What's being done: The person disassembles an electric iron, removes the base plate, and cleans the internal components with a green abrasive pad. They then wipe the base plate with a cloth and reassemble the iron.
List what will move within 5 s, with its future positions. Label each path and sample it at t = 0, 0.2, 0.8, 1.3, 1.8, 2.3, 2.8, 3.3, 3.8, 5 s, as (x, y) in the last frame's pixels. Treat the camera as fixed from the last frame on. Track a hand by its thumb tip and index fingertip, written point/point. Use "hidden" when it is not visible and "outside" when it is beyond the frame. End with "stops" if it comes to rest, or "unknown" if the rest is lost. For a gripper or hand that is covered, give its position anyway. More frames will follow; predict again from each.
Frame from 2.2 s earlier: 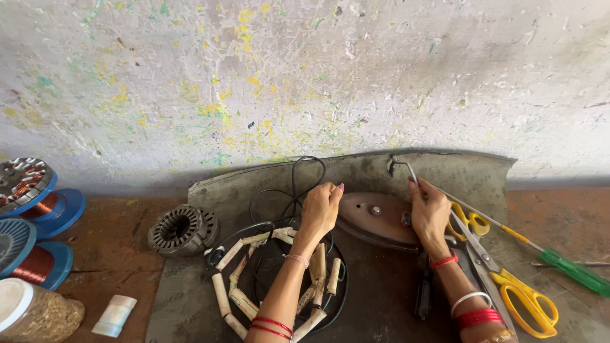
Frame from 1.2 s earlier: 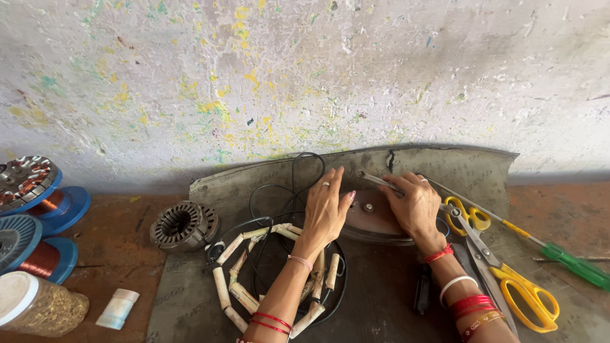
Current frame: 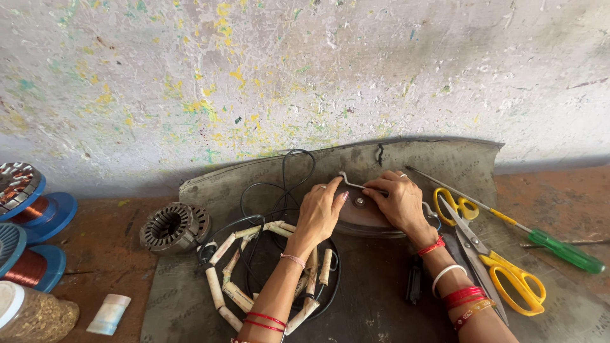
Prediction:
silver ring spanner: (386, 193) (387, 195) (402, 188) (404, 198) (416, 200) (419, 209) (419, 192) (399, 177) (370, 160) (410, 189)
left hand: (345, 193)/(338, 178) (345, 194)/(338, 176) (366, 227)/(343, 172) (367, 234)/(331, 166) (364, 233)/(340, 171) (366, 232)/(352, 186) (368, 233)/(353, 187) (355, 193)/(360, 205) (350, 191)/(352, 195) (390, 281)/(407, 247)
right hand: (366, 192)/(368, 186) (368, 189)/(371, 187) (384, 175)/(379, 163) (375, 189)/(371, 182) (385, 199)/(382, 192) (383, 200)/(385, 208) (388, 191)/(389, 192) (421, 153)/(420, 149) (386, 166)/(402, 137) (369, 188)/(377, 185)

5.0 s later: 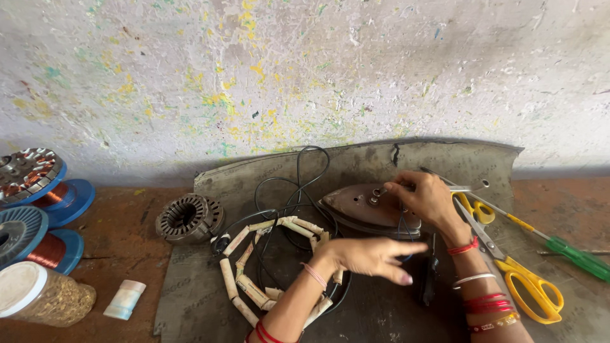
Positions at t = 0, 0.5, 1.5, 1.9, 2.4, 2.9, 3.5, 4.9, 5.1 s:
silver ring spanner: (430, 189) (433, 201) (433, 197) (429, 195) (432, 200) (431, 202) (433, 203) (429, 185) (420, 176)
left hand: (407, 280)/(424, 248) (369, 210)/(347, 176) (382, 230)/(357, 182) (377, 230)/(372, 195) (379, 228)/(375, 196) (382, 228)/(374, 195) (382, 228)/(377, 190) (379, 230)/(376, 196) (377, 229)/(375, 198)
right hand: (388, 186)/(396, 183) (387, 193)/(402, 197) (389, 196)/(405, 198) (404, 206)/(412, 191) (465, 204)/(458, 193) (424, 203)/(426, 198) (419, 199)/(412, 196) (454, 183)/(470, 164) (450, 167)/(453, 151)

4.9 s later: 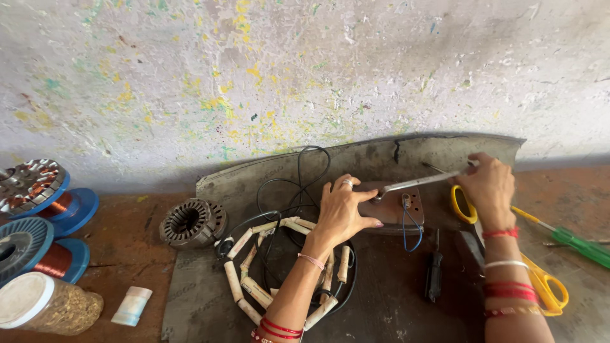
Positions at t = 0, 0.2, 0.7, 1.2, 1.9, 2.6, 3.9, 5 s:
silver ring spanner: (427, 180) (418, 171) (414, 165) (421, 175) (434, 188) (425, 212) (435, 182) (434, 212)
left hand: (379, 228)/(374, 194) (377, 227)/(374, 196) (375, 222)/(372, 193) (375, 225)/(372, 194) (377, 222)/(369, 182) (376, 222)/(379, 192) (379, 221)/(363, 165) (377, 221)/(378, 192)
right hand: (452, 178)/(467, 157) (448, 162)/(450, 145) (433, 159)/(425, 150) (398, 193)/(395, 181) (400, 185)/(401, 191) (398, 200)/(403, 202) (403, 180)/(404, 183) (395, 198)/(398, 209)

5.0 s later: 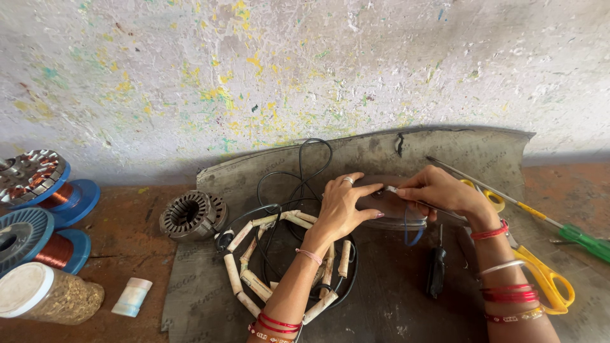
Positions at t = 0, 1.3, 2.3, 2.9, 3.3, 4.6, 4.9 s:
silver ring spanner: (438, 208) (443, 182) (431, 200) (422, 171) (434, 175) (433, 185) (431, 184)
left hand: (379, 216)/(380, 187) (383, 211)/(370, 164) (379, 211)/(376, 186) (374, 208)/(375, 193) (366, 190)/(364, 179) (382, 192)/(375, 187) (377, 186)/(375, 185)
right hand: (398, 192)/(401, 204) (413, 177)/(410, 172) (408, 195)/(414, 196) (408, 178)/(402, 169) (412, 166)/(406, 158) (407, 173)/(406, 164) (406, 173)/(404, 164)

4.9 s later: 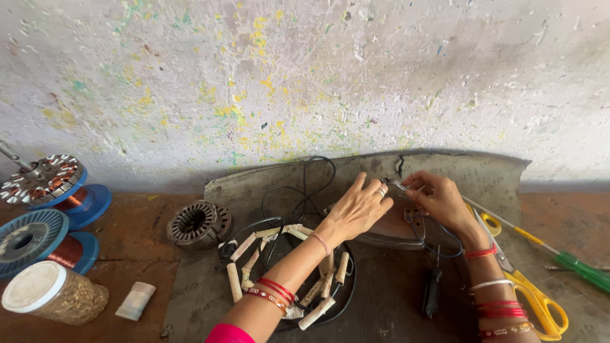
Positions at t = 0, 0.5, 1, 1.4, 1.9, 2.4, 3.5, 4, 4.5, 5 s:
silver ring spanner: (431, 205) (436, 206) (432, 206) (428, 225) (434, 223) stops
left hand: (381, 204)/(378, 203) (384, 207)/(368, 211) (384, 218)/(386, 207) (388, 206)/(374, 209) (378, 221)/(365, 191) (377, 251)/(370, 192) (368, 239)/(362, 185) (367, 234)/(361, 179) (368, 230)/(361, 189) (371, 228)/(368, 180)
right hand: (409, 193)/(407, 185) (410, 195)/(407, 187) (410, 199)/(408, 190) (397, 196)/(400, 190) (381, 214)/(372, 204) (379, 207)/(377, 201) (372, 207)/(367, 199) (368, 207)/(363, 199) (371, 206)/(363, 193) (371, 202)/(366, 195)

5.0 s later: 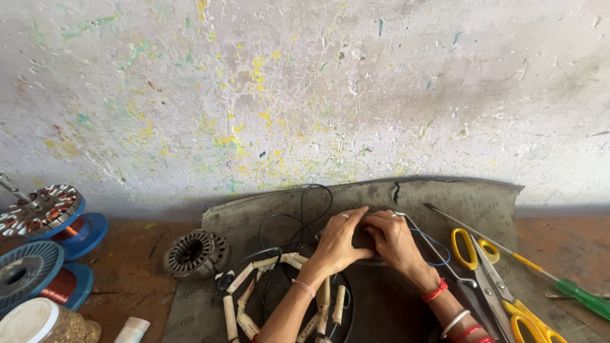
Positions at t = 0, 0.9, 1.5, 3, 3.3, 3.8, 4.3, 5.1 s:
left hand: (371, 255)/(365, 207) (371, 257)/(364, 209) (371, 257)/(364, 208) (370, 259)/(361, 207) (369, 259)/(360, 207) (370, 258)/(362, 212) (371, 258)/(362, 229) (374, 257)/(361, 205)
right hand: (370, 229)/(365, 222) (368, 231)/(367, 222) (367, 232)/(366, 226) (371, 230)/(361, 224) (370, 232)/(363, 226) (368, 226)/(365, 219) (391, 214)/(385, 211) (373, 235)/(378, 224)

